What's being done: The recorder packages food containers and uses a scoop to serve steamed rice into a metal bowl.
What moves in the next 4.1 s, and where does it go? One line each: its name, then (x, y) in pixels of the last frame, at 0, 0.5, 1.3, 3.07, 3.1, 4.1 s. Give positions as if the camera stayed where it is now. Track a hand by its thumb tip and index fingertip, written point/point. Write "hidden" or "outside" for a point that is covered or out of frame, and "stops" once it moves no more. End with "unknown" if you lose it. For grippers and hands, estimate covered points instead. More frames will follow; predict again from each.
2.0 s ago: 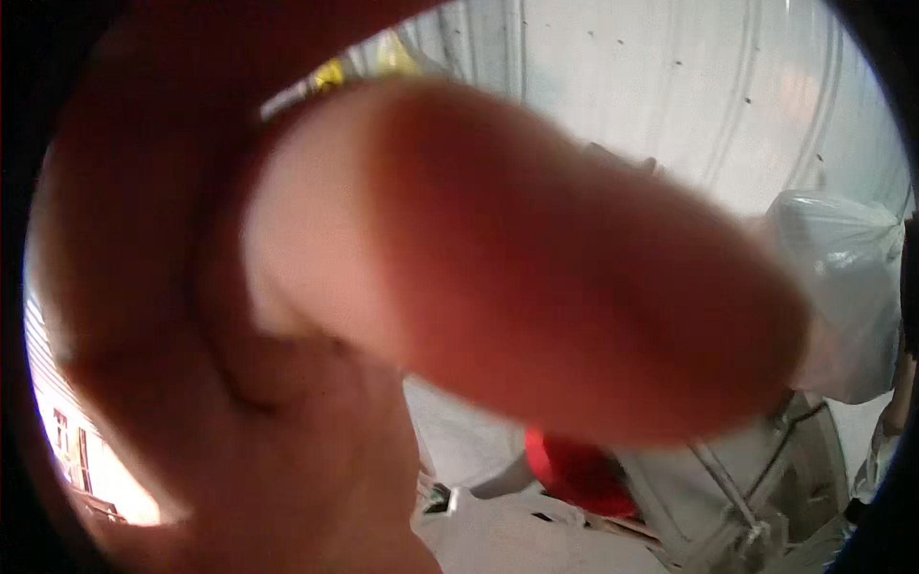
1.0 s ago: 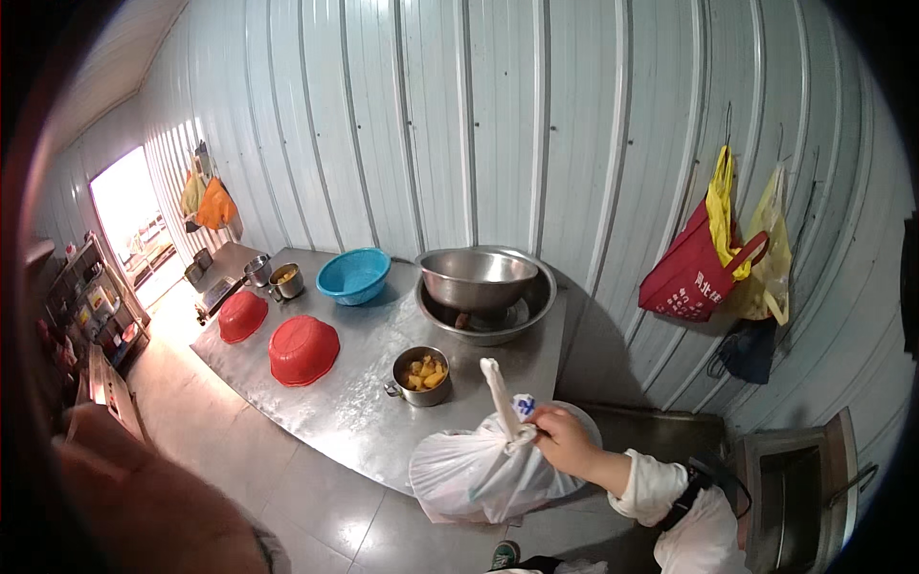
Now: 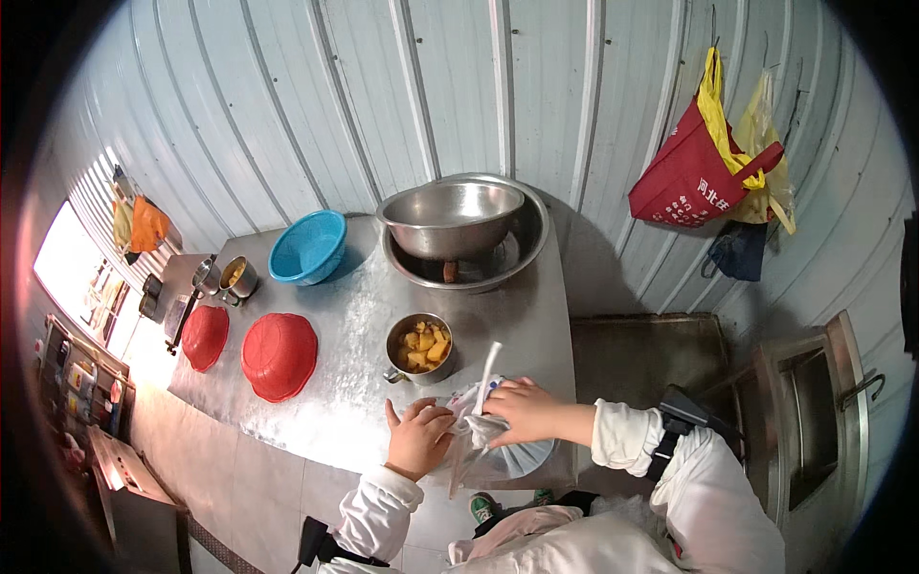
white printed plastic bag of containers: (495, 438) (498, 429) (469, 428) stops
clear plastic bag: hidden hidden hidden (255, 389) (250, 367) (342, 327)
left hand: (448, 436)/(452, 423) (447, 440)/(450, 426) (525, 537)/(541, 520) (203, 391)/(208, 377) (201, 388)/(205, 376) (318, 296)/(322, 275)
right hand: (493, 429)/(485, 412) (508, 408)/(498, 392) (603, 519)/(603, 511) (233, 330)/(214, 306) (236, 291)/(215, 268) (470, 253)/(491, 259)

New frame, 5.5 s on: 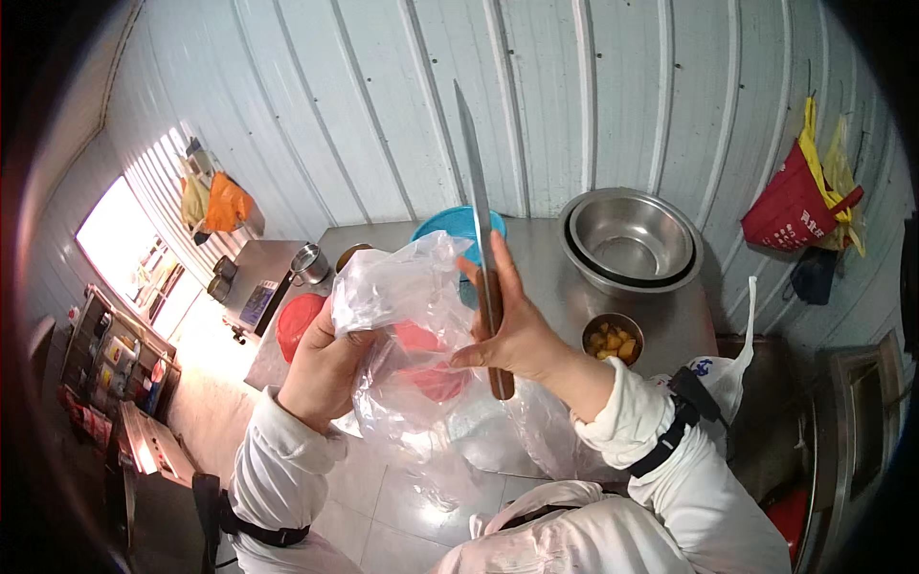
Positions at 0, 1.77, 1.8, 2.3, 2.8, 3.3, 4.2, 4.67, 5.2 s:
clear plastic bag: (424, 359) (324, 344) (320, 339) (307, 378) (382, 427) (443, 368) (392, 398) (353, 389) (352, 345)
cleaver with wooden handle: (481, 230) (403, 396) (395, 396) (301, 389) (284, 462) (353, 314) (374, 321) (368, 295) (400, 283)
left hand: (373, 326)/(382, 292) (281, 344)/(271, 351) (286, 351)/(272, 356) (325, 468)/(290, 443) (317, 432)/(299, 407) (460, 382)/(465, 365) (376, 445)/(387, 437) (310, 475)/(299, 456) (290, 345)/(260, 296)
right hand: (455, 354)/(505, 233) (507, 428)/(464, 417) (499, 427)/(456, 416) (442, 432)/(389, 405) (493, 462)/(423, 443) (476, 313)/(465, 295) (460, 276)/(461, 275) (450, 247)/(455, 248) (486, 242)/(471, 237)

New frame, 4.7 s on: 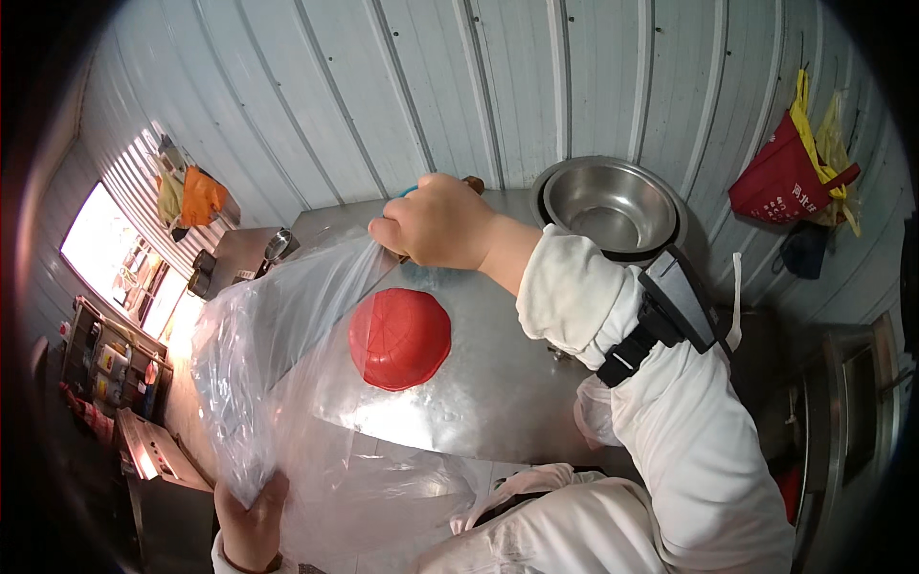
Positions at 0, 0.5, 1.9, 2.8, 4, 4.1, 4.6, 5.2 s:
clear plastic bag: (302, 387) (300, 342) (343, 311) (271, 403) (339, 371) (345, 364) (471, 321) (501, 356)
cleaver with wooden handle: (316, 287) (350, 272) (369, 230) (523, 58) (268, 223) (267, 257) (427, 184) (462, 350)
left hand: (271, 474)/(260, 455) (240, 346)/(209, 299) (390, 355)/(375, 344) (278, 433)/(296, 407) (301, 517)/(277, 483) (296, 485)/(248, 438) (412, 383)/(420, 378) (463, 418)/(458, 422)
right hand: (400, 230)/(405, 230) (438, 223)/(421, 217) (466, 195)/(446, 180) (575, 108)/(579, 100) (380, 224)/(370, 196) (377, 244)/(364, 217) (477, 233)/(480, 199) (527, 390)/(539, 381)

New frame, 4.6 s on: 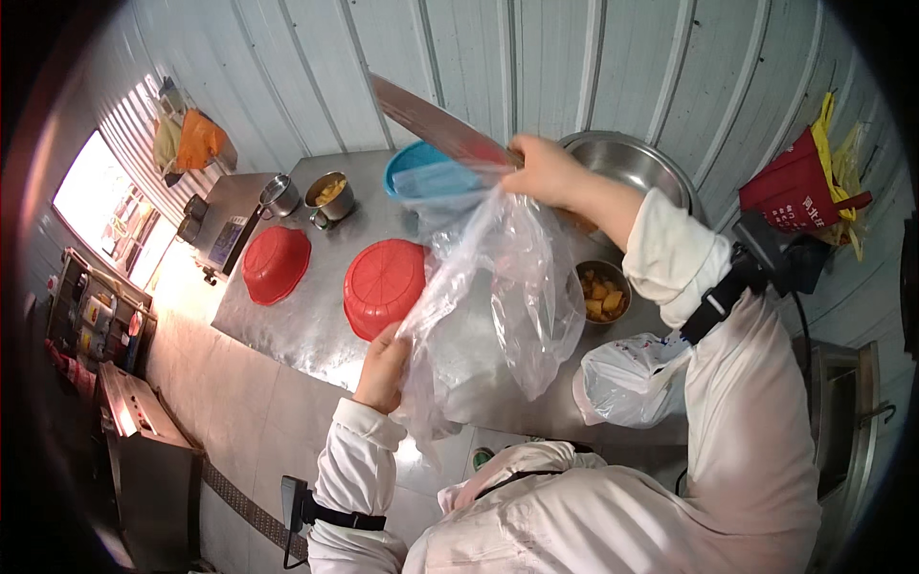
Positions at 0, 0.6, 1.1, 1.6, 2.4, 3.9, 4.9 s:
clear plastic bag: (481, 280) (496, 323) (484, 347) (479, 349) (478, 344) (487, 347) (453, 355)
cleaver with wooden handle: (448, 132) (456, 302) (432, 375) (422, 393) (433, 371) (628, 184) (605, 215)
left hand: (411, 344)/(420, 338) (453, 385)/(447, 389) (461, 406)/(455, 412) (442, 419)/(443, 411) (432, 419)/(436, 413) (415, 390)/(419, 393) (294, 539)/(291, 528)
right hand: (496, 188)/(501, 155) (533, 358)/(545, 350) (486, 398)/(493, 395) (472, 413)/(481, 409) (492, 400)/(501, 397) (672, 220)/(666, 211) (376, 186)/(385, 196)

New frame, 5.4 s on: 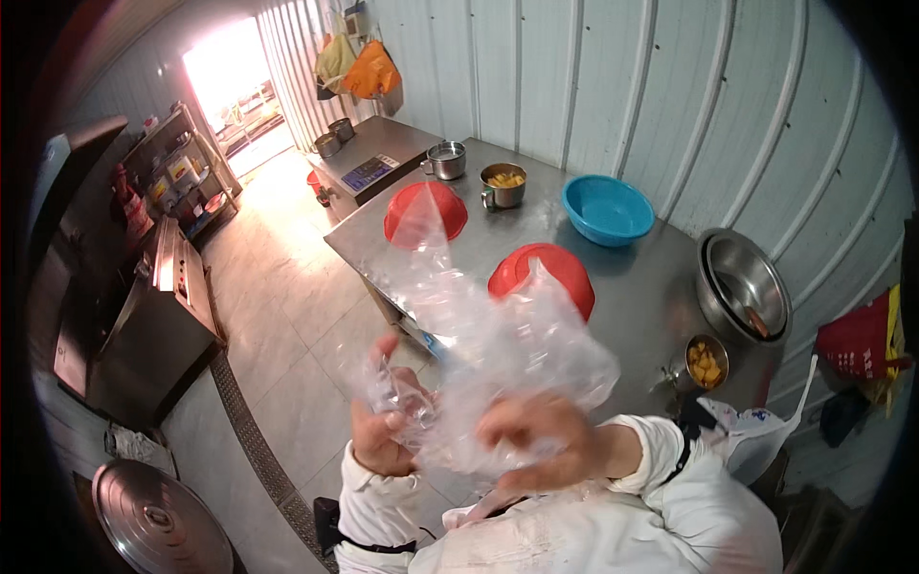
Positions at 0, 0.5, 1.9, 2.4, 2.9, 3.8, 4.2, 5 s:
clear plastic bag: (488, 366) (520, 402) (485, 324) (551, 314) (382, 396) (413, 344) (400, 386) (377, 465)
left hand: (421, 412)/(430, 368) (504, 402)/(498, 367) (499, 386)/(501, 366) (141, 316)/(149, 302) (282, 442)/(256, 376) (342, 308)/(368, 313) (390, 438)/(375, 391) (334, 478)/(350, 456)
right hand: (489, 477)/(465, 446) (536, 388)/(528, 368) (522, 344)/(504, 298) (605, 280)/(590, 256) (391, 310)/(359, 271) (468, 308)/(456, 260) (426, 388)/(406, 369) (403, 445)/(390, 424)

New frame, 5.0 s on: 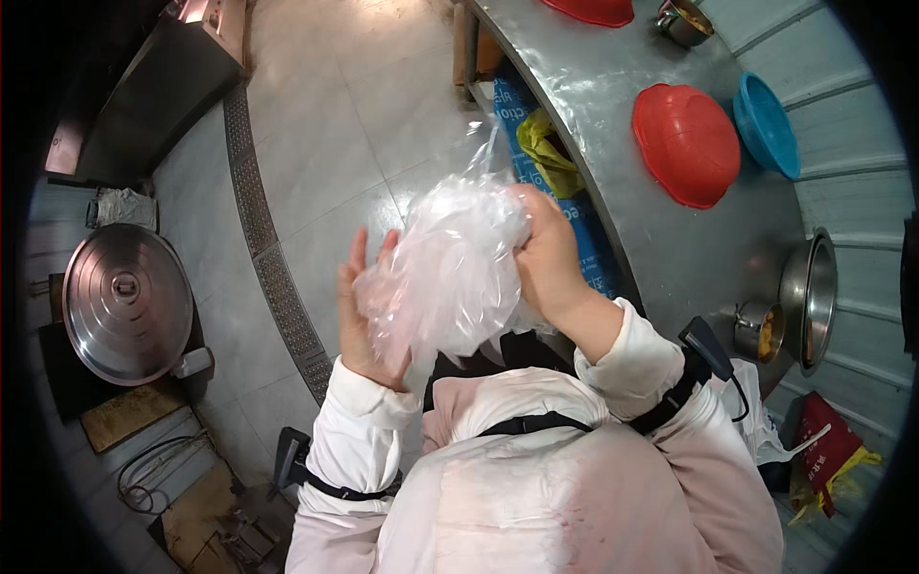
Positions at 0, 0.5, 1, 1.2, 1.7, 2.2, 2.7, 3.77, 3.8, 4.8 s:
clear plastic bag: (448, 265) (521, 404) (563, 425) (564, 422) (575, 404) (589, 379) (666, 102) (661, 73) (763, 103) (762, 244)
left hand: (373, 278)/(403, 236) (335, 384)/(345, 363) (458, 406)/(466, 400) (450, 375)/(452, 372) (451, 396)/(449, 380) (483, 370)/(462, 383) (445, 115)/(453, 75) outside outside unknown
right hand: (496, 246)/(493, 204) (504, 409)/(487, 392) (562, 431)/(529, 429) (559, 435)/(531, 427) (569, 420)/(539, 398) (579, 370)/(556, 336) (756, 91)/(741, 51) (855, 210)/(826, 114) (854, 214)/(809, 99) (797, 51)/(775, 8)

